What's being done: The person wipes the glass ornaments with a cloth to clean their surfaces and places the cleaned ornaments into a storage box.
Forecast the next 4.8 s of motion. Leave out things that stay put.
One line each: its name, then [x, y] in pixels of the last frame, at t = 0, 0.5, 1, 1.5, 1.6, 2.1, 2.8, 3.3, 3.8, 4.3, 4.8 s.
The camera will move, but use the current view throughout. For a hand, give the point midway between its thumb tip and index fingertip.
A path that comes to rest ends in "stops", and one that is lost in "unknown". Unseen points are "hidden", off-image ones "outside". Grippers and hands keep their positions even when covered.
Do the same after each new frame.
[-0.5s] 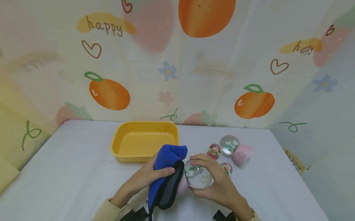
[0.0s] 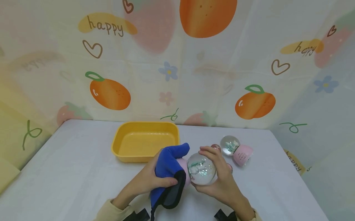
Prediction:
blue and black cleaning cloth: [169, 173] [172, 173] [169, 174] [171, 178] [170, 178] [166, 173] [167, 175] [167, 174] [169, 173] [173, 175] [172, 180]
large snow globe with pale pink base: [196, 170] [197, 168] [198, 172] [197, 175] [197, 176] [194, 180] [196, 175] [197, 171] [196, 168] [199, 169] [196, 176]
left hand: [175, 162] [176, 165] [172, 160] [177, 167] [175, 165] [171, 158] [171, 160] [171, 163] [175, 165] [179, 168] [178, 170]
right hand: [192, 168] [193, 166] [193, 170] [190, 175] [190, 176] [190, 179] [191, 176] [195, 172] [193, 165] [195, 163] [189, 174]

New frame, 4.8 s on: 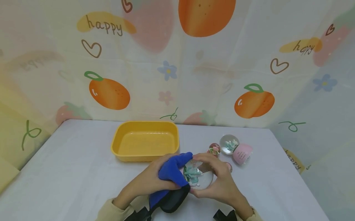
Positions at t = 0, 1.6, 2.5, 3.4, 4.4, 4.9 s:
blue and black cleaning cloth: [171, 179] [164, 176] [172, 178] [166, 180] [166, 175] [162, 188]
large snow globe with pale pink base: [196, 175] [196, 178] [197, 171] [194, 184] [202, 167] [196, 149]
left hand: [178, 169] [171, 165] [179, 167] [173, 167] [171, 162] [169, 179]
right hand: [189, 173] [193, 176] [191, 170] [190, 184] [201, 163] [193, 146]

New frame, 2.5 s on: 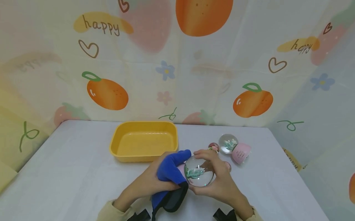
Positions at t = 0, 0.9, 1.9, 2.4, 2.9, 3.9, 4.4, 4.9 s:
blue and black cleaning cloth: [170, 179] [165, 180] [165, 175] [160, 188] [162, 192] [164, 196] stops
large snow globe with pale pink base: [196, 171] [192, 184] [201, 167] [194, 149] [180, 138] [165, 136] stops
left hand: [178, 167] [171, 167] [170, 162] [167, 179] [168, 187] [168, 192] stops
right hand: [190, 170] [188, 184] [200, 163] [192, 146] [177, 134] [159, 131] [156, 134] [164, 136]

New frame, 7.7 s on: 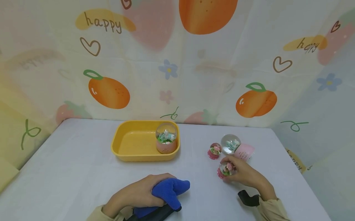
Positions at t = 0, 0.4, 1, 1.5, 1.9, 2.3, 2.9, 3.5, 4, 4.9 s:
blue and black cleaning cloth: [165, 196] [165, 196] [165, 196] [166, 193] [165, 184] [165, 184] [166, 184] [169, 185] [165, 185] [163, 189]
small snow globe with bright pink base: [225, 170] [222, 171] [220, 172] [215, 171] [208, 173] [202, 178] [190, 181] [186, 178] [188, 180] [186, 187]
left hand: [170, 193] [170, 192] [170, 192] [172, 186] [169, 173] [168, 171] [169, 173] [174, 173] [167, 174] [168, 176]
right hand: [218, 171] [212, 168] [214, 174] [208, 173] [202, 175] [197, 179] [188, 182] [183, 177] [185, 179] [185, 184]

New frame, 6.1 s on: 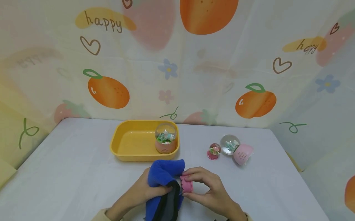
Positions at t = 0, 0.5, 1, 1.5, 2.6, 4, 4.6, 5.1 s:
small snow globe with bright pink base: [184, 185] [184, 181] [185, 182] [183, 182] [183, 189] [183, 186] [184, 181] [186, 177]
left hand: [170, 175] [172, 178] [171, 178] [173, 177] [171, 176] [166, 169] [172, 177] [169, 173]
right hand: [181, 187] [183, 179] [184, 178] [180, 184] [178, 188] [180, 185] [183, 182] [185, 176]

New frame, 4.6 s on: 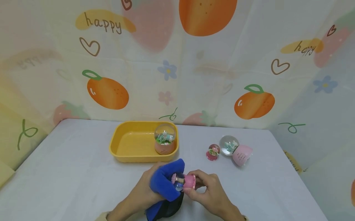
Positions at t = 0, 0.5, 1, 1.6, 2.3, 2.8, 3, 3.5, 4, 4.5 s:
small snow globe with bright pink base: [183, 182] [186, 178] [185, 175] [186, 181] [186, 180] [185, 187] [186, 188] [184, 186] [185, 186] [186, 182]
right hand: [182, 183] [184, 177] [185, 171] [181, 180] [179, 179] [177, 188] [176, 188] [178, 188] [178, 186] [181, 182]

